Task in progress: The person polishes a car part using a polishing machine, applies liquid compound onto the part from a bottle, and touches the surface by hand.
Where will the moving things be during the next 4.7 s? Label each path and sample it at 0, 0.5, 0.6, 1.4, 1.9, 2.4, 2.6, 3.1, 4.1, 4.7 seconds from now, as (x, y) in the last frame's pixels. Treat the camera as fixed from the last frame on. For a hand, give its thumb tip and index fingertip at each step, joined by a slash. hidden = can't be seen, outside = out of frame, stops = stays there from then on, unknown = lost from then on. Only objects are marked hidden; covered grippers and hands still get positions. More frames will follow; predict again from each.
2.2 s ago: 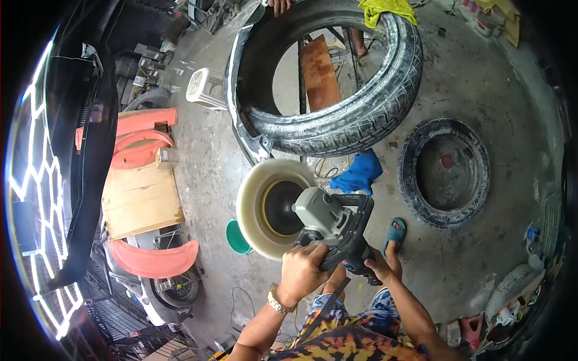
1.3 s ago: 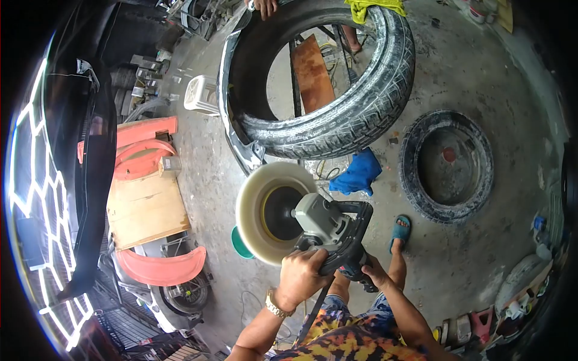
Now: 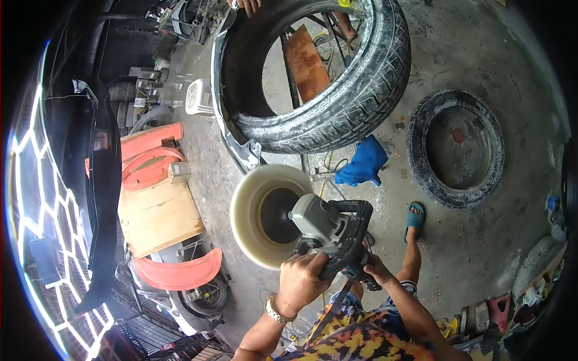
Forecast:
grey and black polishing machine with wool pad: (308, 222) (312, 228) (310, 223) (303, 221) (305, 223) (308, 234) (302, 228) (286, 266) (282, 273) (285, 271)
left hand: (329, 269)/(322, 263) (330, 272)/(323, 269) (330, 269)/(323, 264) (327, 266)/(316, 265) (333, 260)/(323, 258) (336, 270)/(329, 266) (333, 264)/(327, 256) (306, 301)/(298, 294) (299, 303)/(294, 295) (303, 303)/(301, 292)
right hand: (367, 266)/(354, 254) (364, 273)/(354, 261) (364, 270)/(353, 256) (342, 274)/(328, 268) (336, 276)/(322, 274) (335, 276)/(320, 275) (335, 275)/(321, 275) (336, 256)/(330, 250) (269, 192)/(270, 174) (269, 167)/(269, 168)

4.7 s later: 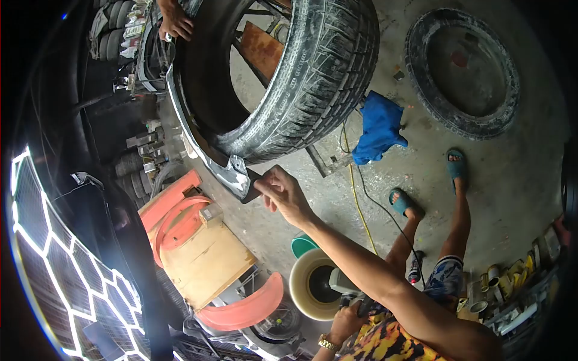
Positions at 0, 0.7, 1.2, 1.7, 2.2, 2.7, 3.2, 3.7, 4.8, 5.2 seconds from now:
grey and black polishing machine with wool pad: (336, 284) (357, 273) (360, 265) hidden hidden hidden hidden (344, 267) (362, 274) (365, 274)
left hand: (367, 314)/(361, 301) (370, 307)/(366, 296) (373, 297)/(370, 287) unknown
right hand: (260, 179)/(264, 181) (278, 215)/(272, 196) (280, 214)/(278, 184) (277, 215)/(277, 178) (278, 213)/(271, 179) (278, 217)/(273, 179) (279, 218)/(270, 182) (262, 172)/(259, 171) (257, 182)/(257, 179) (258, 180)/(258, 178)

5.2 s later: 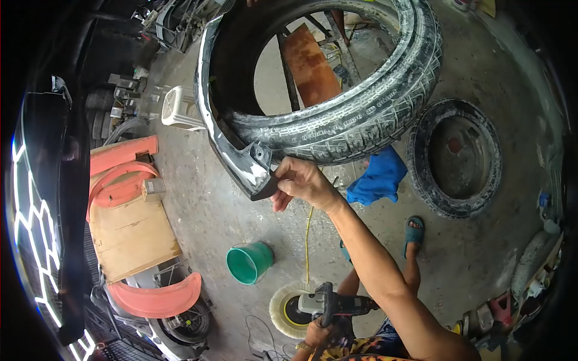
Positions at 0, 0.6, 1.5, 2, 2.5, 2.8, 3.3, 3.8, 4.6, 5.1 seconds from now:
grey and black polishing machine with wool pad: (315, 306) (316, 307) (315, 307) (312, 310) (311, 308) (312, 308) (311, 308) (312, 315) (330, 273) (313, 282)
left hand: (334, 323)/(330, 319) (335, 322)/(335, 319) (335, 324)/(330, 321) (339, 324)/(337, 320) (335, 325)/(332, 320) (335, 324)/(332, 319) (337, 325)/(334, 320) (339, 338)/(331, 330) (367, 334)/(363, 334) (360, 345)/(357, 344)
right hand: (280, 182)/(279, 179) (282, 181)/(279, 180) (286, 181)/(277, 175) (286, 215)/(283, 184) (285, 212)/(283, 184) (284, 211)/(285, 182) (283, 211)/(281, 184) (367, 293)/(366, 294) (384, 315)/(369, 296) (372, 320)/(353, 297)

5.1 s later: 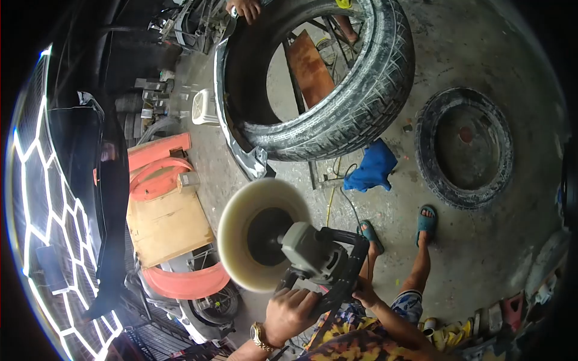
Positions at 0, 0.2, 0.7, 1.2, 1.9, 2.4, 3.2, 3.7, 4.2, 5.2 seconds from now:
grey and black polishing machine with wool pad: (298, 249) (300, 238) (309, 235) (312, 231) (315, 238) (308, 227) (309, 230) (312, 249) (287, 240) (324, 308)
left hand: (318, 300)/(313, 296) (318, 290)/(316, 283) (331, 283)/(326, 277) (335, 275)/(329, 270) (331, 284)/(326, 277) (329, 278)/(326, 270) (331, 280)/(326, 271) (334, 290)/(327, 286) (313, 288)/(304, 287) (348, 324)/(340, 317)
right hand: (351, 292)/(342, 271) (348, 287)/(341, 265) (352, 288)/(341, 275) (353, 285)/(341, 279) (353, 283)/(342, 275) (355, 283)/(343, 273) (355, 283)/(344, 272) (359, 293)/(349, 280) (346, 283)/(338, 268) (260, 179)/(268, 170)

